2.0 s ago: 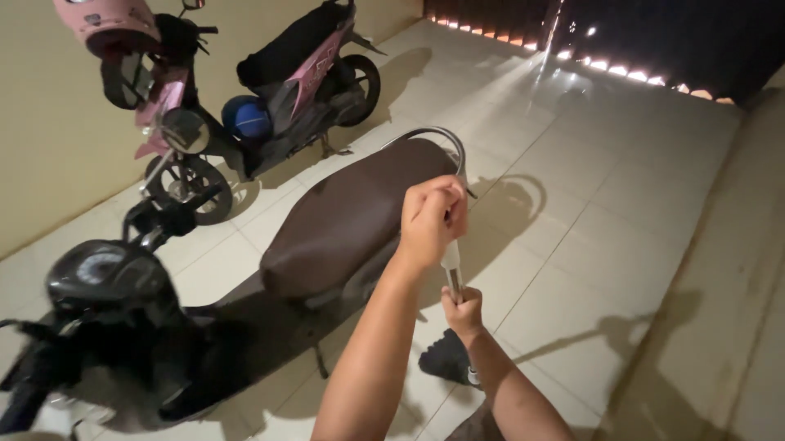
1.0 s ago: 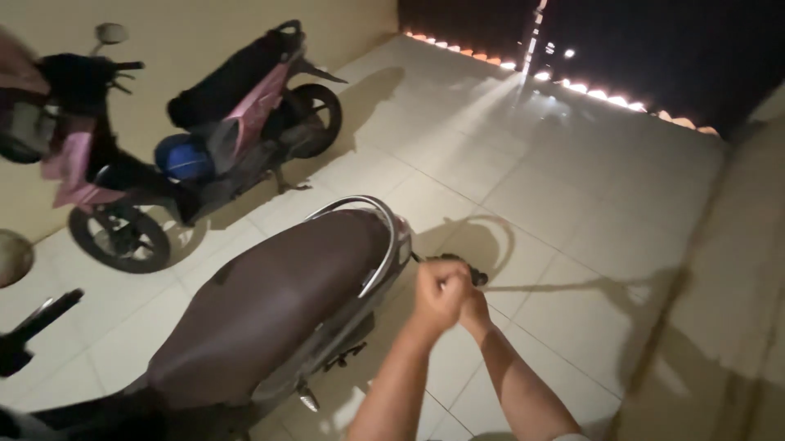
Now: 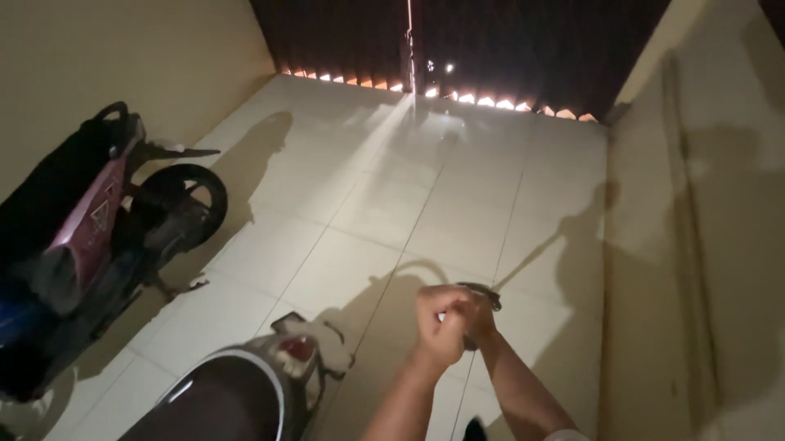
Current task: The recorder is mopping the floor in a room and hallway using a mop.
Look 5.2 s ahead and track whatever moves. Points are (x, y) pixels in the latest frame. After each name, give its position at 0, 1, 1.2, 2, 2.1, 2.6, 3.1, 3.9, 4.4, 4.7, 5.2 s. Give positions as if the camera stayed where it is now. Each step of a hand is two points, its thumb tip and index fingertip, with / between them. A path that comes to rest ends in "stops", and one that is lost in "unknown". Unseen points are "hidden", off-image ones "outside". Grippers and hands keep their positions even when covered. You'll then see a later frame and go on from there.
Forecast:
mop with dark string head and metal handle: (482, 298) (501, 150) (504, 139) (561, 65) (558, 64) (493, 38) (465, 36) (556, 9) outside (531, 32) (531, 53)
left hand: (463, 302)/(462, 313) (532, 123)/(527, 131) (531, 101)/(527, 106) (563, 87)/(556, 91) (562, 67)/(554, 70) (513, 4)/(507, 9) outside/(433, 2) outside outside outside (515, 0)/(506, 8)
right hand: (449, 296)/(454, 292) (522, 189)/(515, 188) (525, 180)/(519, 180) (540, 105)/(541, 106) (533, 108)/(534, 110) (482, 80)/(478, 81) (437, 77)/(443, 76) (526, 40)/(529, 42) (532, 34)/(536, 35) (522, 71)/(524, 72) (528, 93)/(528, 97)

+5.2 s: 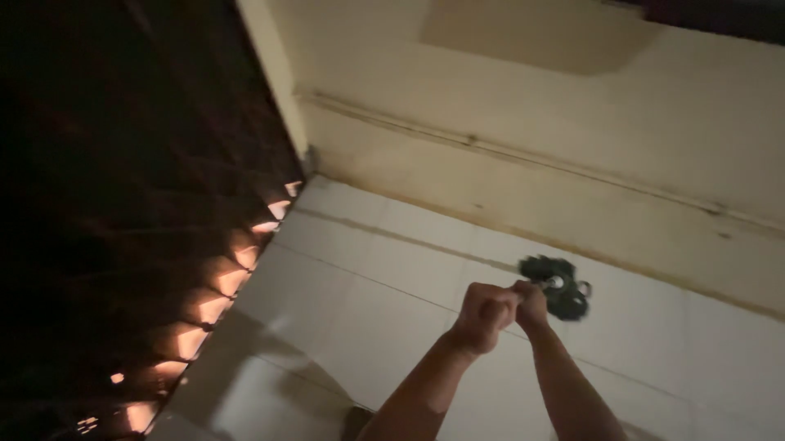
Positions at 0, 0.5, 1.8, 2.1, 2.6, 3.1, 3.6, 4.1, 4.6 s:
mop with dark string head and metal handle: (552, 284) (315, 206) (484, 389) (537, 439) (364, 362) (101, 290) (115, 297) outside outside
left hand: (500, 297)/(496, 318) (241, 248)/(251, 267) (388, 358)/(383, 385) (445, 432)/outside (245, 393)/(234, 413) (106, 352)/(91, 360) outside/(19, 383) outside outside
right hand: (506, 290)/(508, 291) (317, 240)/(316, 243) (449, 352)/(457, 347) (495, 394)/(501, 385) (353, 332)/(358, 331) (171, 305)/(177, 297) (183, 315)/(183, 298) (326, 391)/(335, 391) outside

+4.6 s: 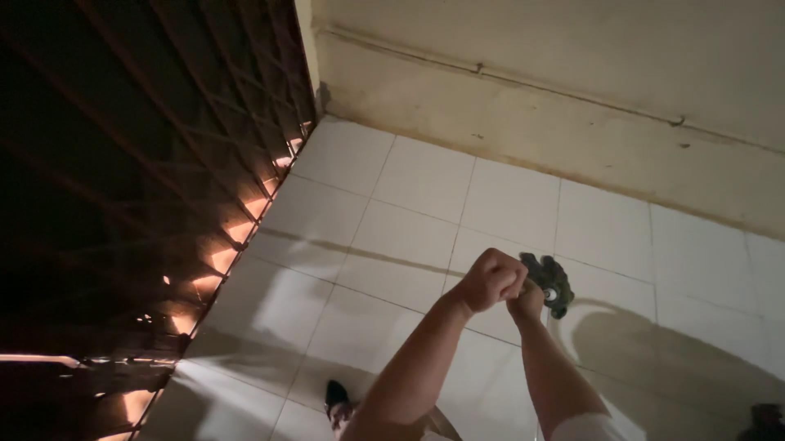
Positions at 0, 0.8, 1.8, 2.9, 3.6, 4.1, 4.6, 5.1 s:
mop with dark string head and metal handle: (547, 290) (319, 241) (264, 272) (488, 423) (185, 308) (181, 341) outside outside
left hand: (506, 279)/(497, 292) (255, 236)/(243, 258) (287, 209)/(284, 232) (374, 393)/(355, 410) (81, 367)/(76, 394) (145, 399)/(144, 419) outside outside
right hand: (505, 279)/(507, 278) (302, 232)/(312, 229) (317, 246)/(319, 241) (434, 359)/(437, 362) (196, 305)/(203, 304) (211, 339)/(205, 319) (360, 408)/(360, 409) outside

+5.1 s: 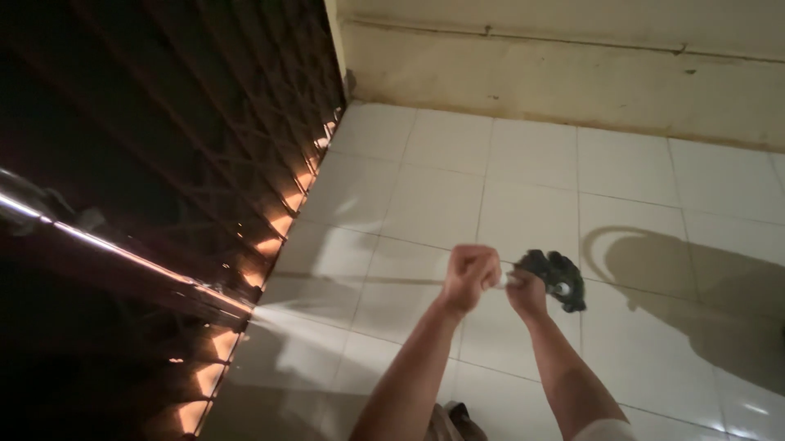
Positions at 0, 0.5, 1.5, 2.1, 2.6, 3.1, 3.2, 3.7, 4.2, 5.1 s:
mop with dark string head and metal handle: (552, 283) (447, 286) (342, 267) (597, 335) (639, 354) (415, 364) (376, 356) (340, 319) (375, 327) (258, 257)
left hand: (490, 258)/(479, 279) (345, 283)/(333, 305) (342, 291)/(342, 315) (529, 273)/(521, 300) (606, 372)/(615, 389) (359, 415)/(335, 433) (324, 419)/(304, 438) (324, 380)/(322, 401) (370, 328)/(372, 361) (278, 273)/(281, 289)
right hand: (509, 280)/(506, 274) (400, 278)/(401, 274) (341, 294)/(341, 289) (521, 304)/(529, 310) (570, 336)/(569, 333) (378, 334)/(384, 343) (348, 339)/(352, 346) (335, 329)/(337, 333) (361, 333)/(356, 322) (231, 293)/(241, 299)

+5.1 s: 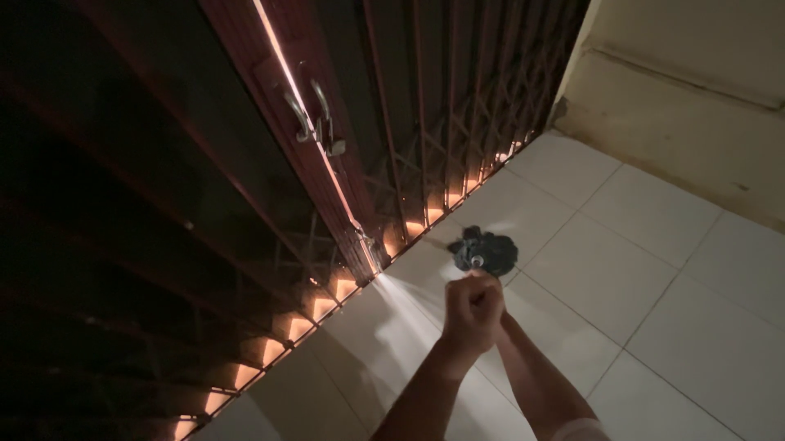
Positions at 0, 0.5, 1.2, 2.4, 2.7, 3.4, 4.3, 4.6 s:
mop with dark string head and metal handle: (478, 260) (473, 382) (445, 225) outside outside outside outside outside
left hand: (497, 288)/(493, 304) (571, 331)/(557, 366) (475, 228)/(470, 242) outside outside outside outside outside
right hand: (432, 277)/(438, 288) (516, 305)/(516, 312) (465, 223)/(463, 223) (593, 386)/(602, 381) outside outside outside outside

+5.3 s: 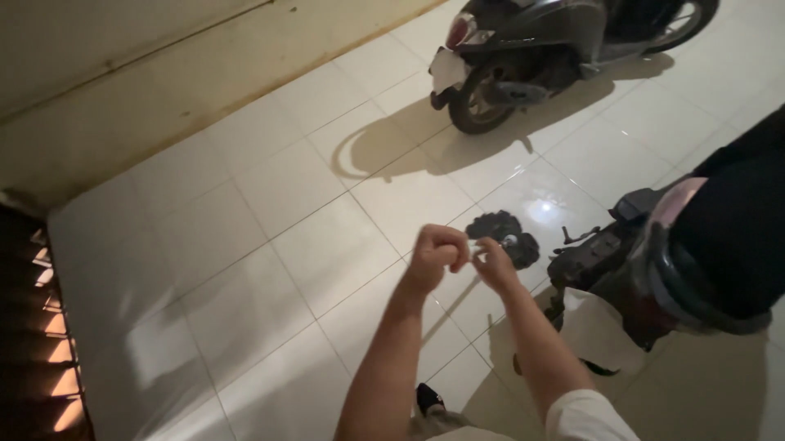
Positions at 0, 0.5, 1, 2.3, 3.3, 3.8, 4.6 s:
mop with dark string head and metal handle: (505, 241) (502, 268) outside outside outside outside outside
left hand: (449, 262)/(455, 268) (452, 306)/(453, 319) outside outside outside outside outside
right hand: (472, 258)/(476, 244) (464, 276)/(468, 273) (287, 396)/(290, 410) (388, 401)/(399, 399) outside/(322, 428) outside outside

